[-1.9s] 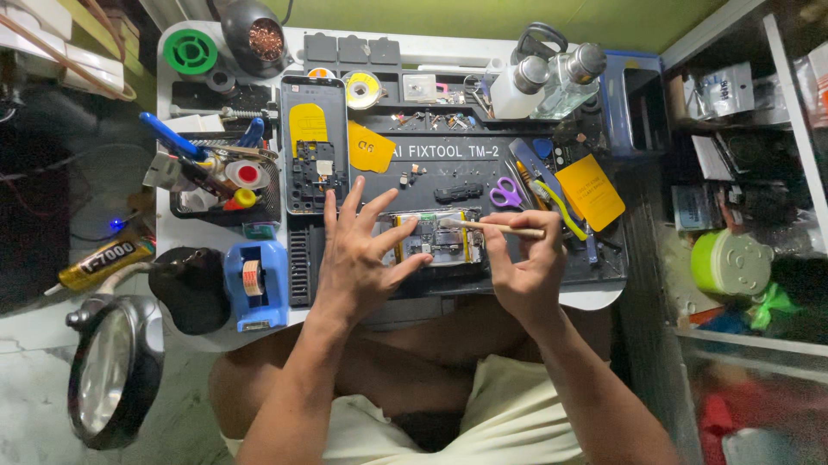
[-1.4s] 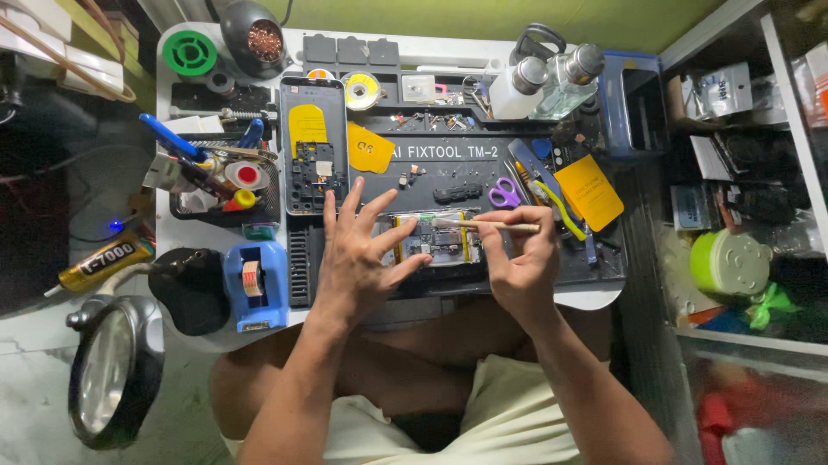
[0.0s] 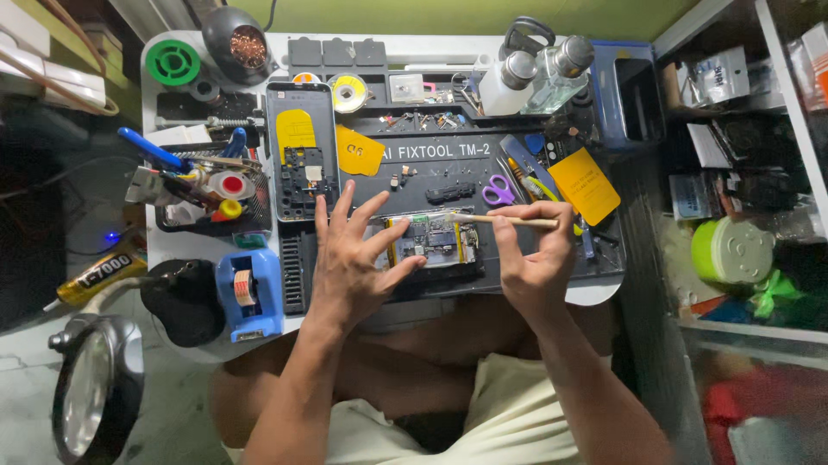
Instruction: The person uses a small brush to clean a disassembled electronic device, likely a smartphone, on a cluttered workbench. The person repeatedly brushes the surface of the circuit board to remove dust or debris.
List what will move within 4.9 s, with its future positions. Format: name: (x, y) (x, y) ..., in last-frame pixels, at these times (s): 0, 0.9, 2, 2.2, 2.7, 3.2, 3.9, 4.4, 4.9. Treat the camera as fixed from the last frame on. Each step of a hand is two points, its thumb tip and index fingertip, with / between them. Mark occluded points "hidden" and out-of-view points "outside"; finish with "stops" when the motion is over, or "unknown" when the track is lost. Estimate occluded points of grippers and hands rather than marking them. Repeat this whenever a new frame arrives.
small wooden-handled brush: (503, 220) (509, 217) (491, 220) (508, 217) (488, 223) (508, 220) (470, 228) (464, 242) (470, 233)
right hand: (499, 217)/(520, 217) (507, 216)/(526, 213) (487, 218)/(508, 215) (505, 215)/(527, 214) (485, 219)/(505, 219) (507, 218)/(528, 215) (468, 227)/(489, 224) (454, 244)/(472, 251) (465, 235)/(484, 238)

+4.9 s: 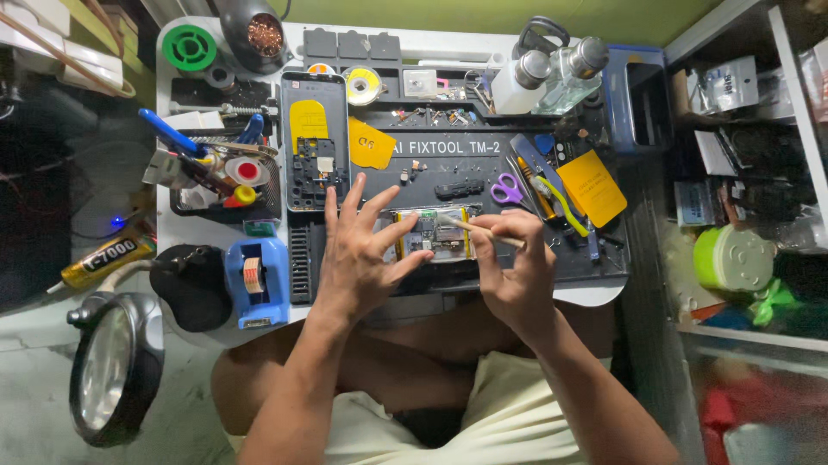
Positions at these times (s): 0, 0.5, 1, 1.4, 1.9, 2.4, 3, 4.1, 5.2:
small wooden-handled brush: (480, 231) (469, 248) (472, 242) (466, 238) (483, 229) (469, 218) (473, 215) (488, 217) (457, 244)
right hand: (475, 233)/(494, 237) (463, 250)/(482, 252) (467, 243)/(486, 244) (464, 239)/(483, 237) (480, 226)/(501, 227) (464, 218)/(486, 218) (466, 213)/(486, 213) (484, 214)/(505, 214) (457, 256)/(469, 260)

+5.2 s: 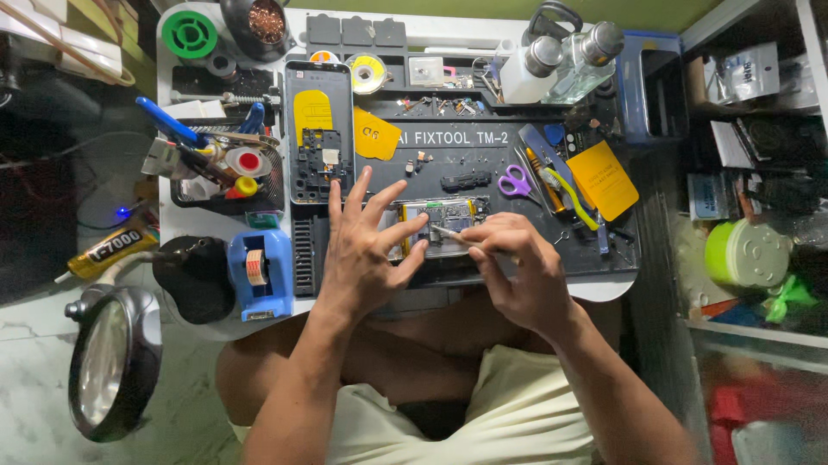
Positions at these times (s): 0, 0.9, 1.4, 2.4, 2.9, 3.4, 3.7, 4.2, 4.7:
small wooden-handled brush: (466, 240) (464, 253) (464, 239) (463, 239) (464, 237) (464, 236) (462, 240) (466, 238) (482, 227)
right hand: (466, 253)/(478, 257) (451, 257)/(465, 250) (456, 244)/(466, 238) (457, 242)/(459, 242) (454, 238)/(454, 240) (454, 239)/(456, 238) (452, 243)/(458, 244) (459, 238)/(463, 239) (476, 228)/(484, 225)

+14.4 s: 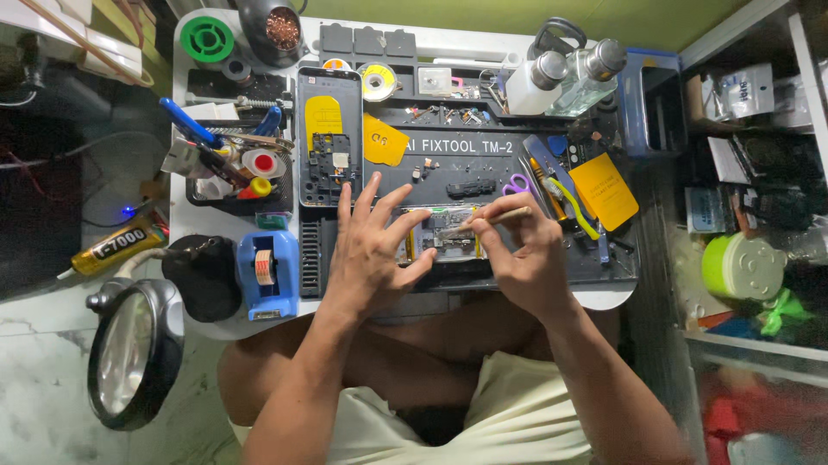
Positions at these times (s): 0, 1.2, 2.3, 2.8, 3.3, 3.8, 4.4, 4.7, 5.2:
small wooden-handled brush: (486, 221) (492, 213) (514, 206) (522, 207) (518, 207) (509, 211) (520, 211) (527, 212) (532, 212)
right hand: (476, 221)/(486, 220) (485, 211)/(492, 208) (512, 203)/(517, 201) (516, 201)/(522, 202) (508, 201)/(516, 201) (504, 208)/(513, 208) (513, 205)/(523, 207) (521, 206)/(529, 208) (527, 205)/(537, 207)

